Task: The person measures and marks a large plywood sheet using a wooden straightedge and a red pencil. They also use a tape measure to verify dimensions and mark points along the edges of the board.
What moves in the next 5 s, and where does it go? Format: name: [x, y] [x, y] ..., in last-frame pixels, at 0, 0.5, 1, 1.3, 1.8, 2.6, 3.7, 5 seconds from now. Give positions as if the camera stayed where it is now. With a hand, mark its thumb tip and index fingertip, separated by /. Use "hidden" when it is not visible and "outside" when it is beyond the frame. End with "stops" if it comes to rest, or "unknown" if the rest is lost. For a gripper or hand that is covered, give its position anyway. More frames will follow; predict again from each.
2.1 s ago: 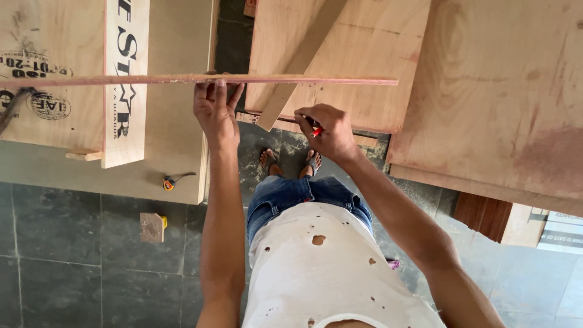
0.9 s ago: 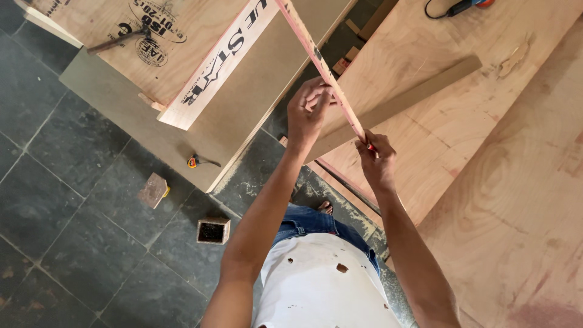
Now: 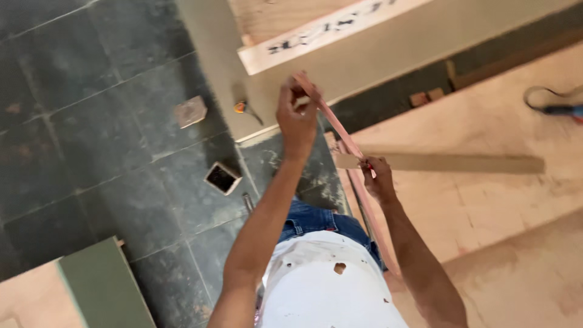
long thin wooden strip: [351, 146] [269, 93] outside outside outside outside outside outside
red pencil: [365, 163] [308, 109] [273, 23] outside outside outside outside outside
left hand: [317, 88]/[305, 74] [186, 55]/[189, 55] outside outside outside outside outside outside
right hand: [364, 163]/[362, 160] [305, 109]/[299, 105] [268, 25]/[265, 22] outside outside outside outside outside

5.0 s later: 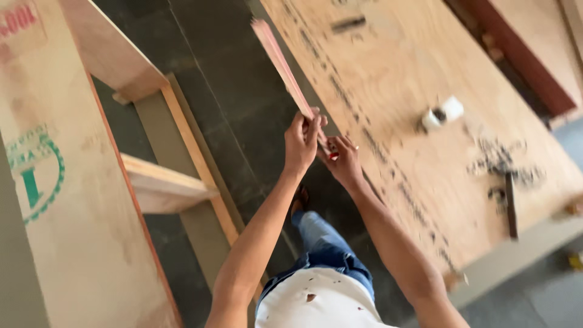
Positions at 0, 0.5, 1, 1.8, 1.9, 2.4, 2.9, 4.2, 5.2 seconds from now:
long thin wooden strip: [308, 111] outside outside outside outside outside outside outside outside
red pencil: [334, 157] outside outside outside outside outside outside stops
left hand: [317, 116]/[317, 108] [238, 15]/[239, 4] outside outside outside outside outside stops
right hand: [318, 144]/[328, 138] outside outside outside outside outside outside outside outside

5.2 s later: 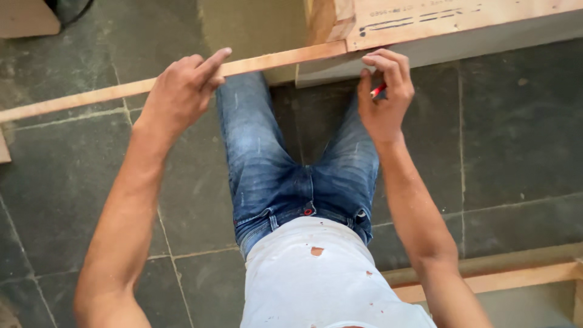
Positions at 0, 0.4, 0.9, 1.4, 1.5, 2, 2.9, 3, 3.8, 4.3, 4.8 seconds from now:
long thin wooden strip: [153, 85] [192, 107] [181, 116] [176, 93] [173, 97] [148, 99] [148, 86] [146, 89] [127, 93] [123, 95] [126, 91]
red pencil: [378, 90] [362, 117] [387, 82] [326, 108] [325, 106] [361, 111] [356, 69] [355, 69] [356, 71] stops
left hand: [220, 82]/[225, 50] [215, 110]/[217, 78] [232, 104]/[233, 73] [206, 91]/[203, 59] [207, 94]/[204, 63] [216, 94]/[217, 63] [221, 83]/[221, 55] [226, 84]/[224, 55] [300, 56]/[297, 51] stops
right hand: [366, 69]/[368, 60] [332, 96]/[355, 67] [357, 66]/[370, 36] [322, 96]/[343, 47] [320, 97]/[348, 46] [351, 84]/[353, 70] [352, 63]/[343, 51] [353, 64]/[343, 51] [356, 67]/[345, 54] [345, 63]/[351, 47] [349, 59]/[352, 48]

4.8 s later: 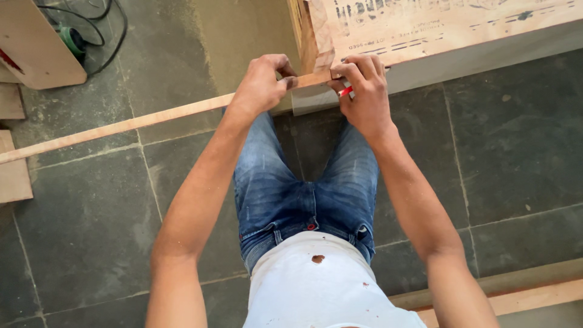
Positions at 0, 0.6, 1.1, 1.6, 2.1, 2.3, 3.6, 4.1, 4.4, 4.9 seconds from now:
long thin wooden strip: [146, 119] [144, 122] [147, 120] [139, 123] [127, 123] [120, 126] [122, 126] stops
red pencil: [346, 91] [345, 91] [342, 92] [343, 92] [342, 121] [302, 134] [277, 117] stops
left hand: [294, 81]/[291, 75] [293, 81]/[290, 76] [294, 81]/[291, 76] [295, 86]/[290, 77] [296, 81]/[297, 70] [296, 82]/[298, 73] [297, 87]/[286, 42] stops
right hand: [335, 81]/[336, 72] [333, 82]/[335, 72] [342, 89]/[328, 76] [340, 88]/[327, 76] [340, 108]/[331, 102] [291, 152]/[289, 125] [284, 100]/[280, 96] [287, 102]/[282, 100] [287, 98]/[281, 97] [288, 96]/[281, 95]

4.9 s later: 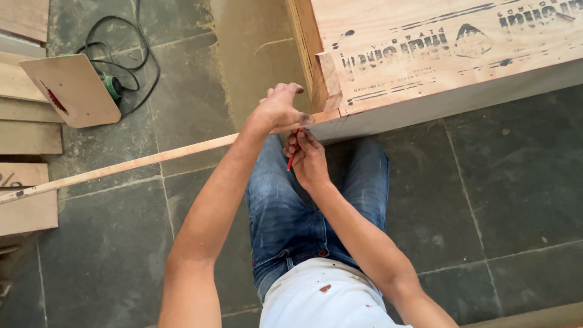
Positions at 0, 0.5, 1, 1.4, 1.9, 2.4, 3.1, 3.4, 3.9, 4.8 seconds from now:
red pencil: [293, 151] [302, 160] [294, 149] [295, 154] [331, 158] [374, 123] [366, 111] [365, 112] [366, 111] [376, 109]
left hand: [309, 124]/[299, 89] [307, 124]/[297, 88] [308, 124]/[297, 87] [308, 123]/[297, 87] [307, 122]/[294, 111] [310, 122]/[303, 107] [310, 122]/[309, 108] [311, 121]/[309, 102] stops
right hand: [301, 132]/[295, 131] [305, 149]/[299, 148] [299, 134]/[295, 133] [301, 140]/[296, 139] [333, 147]/[326, 145] [356, 123]/[354, 109] [351, 114]/[346, 108] [348, 116]/[346, 108] [350, 116]/[347, 109] [358, 113]/[354, 108]

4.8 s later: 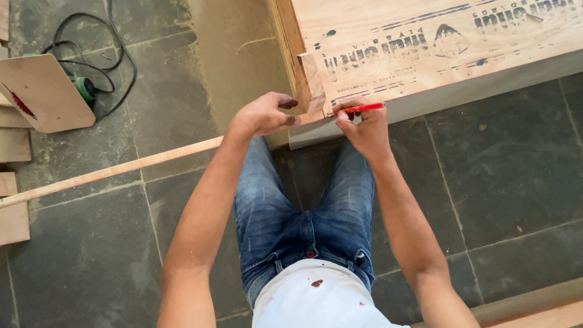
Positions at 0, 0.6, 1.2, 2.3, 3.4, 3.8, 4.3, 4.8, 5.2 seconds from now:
long thin wooden strip: [146, 161] [147, 160] [155, 158] [180, 164] [149, 70] outside [371, 22] [379, 17] [379, 17]
red pencil: [359, 108] [370, 105] [372, 106] [371, 104] [389, 100] [436, 154] [434, 171] [447, 174] [475, 52]
left hand: [295, 122]/[292, 103] [295, 123]/[293, 106] [298, 123]/[277, 131] [231, 112]/[236, 116] [306, 62]/[296, 65] [411, 111]/[385, 99] [395, 87]/[399, 62] [385, 87]/[392, 60] [382, 86]/[381, 54]
right hand: [341, 113]/[337, 108] [349, 108]/[345, 104] [353, 106]/[349, 104] [353, 103]/[348, 98] [367, 100]/[365, 93] [428, 136]/[425, 131] [425, 150]/[426, 149] [447, 154]/[446, 147] [458, 60]/[454, 70]

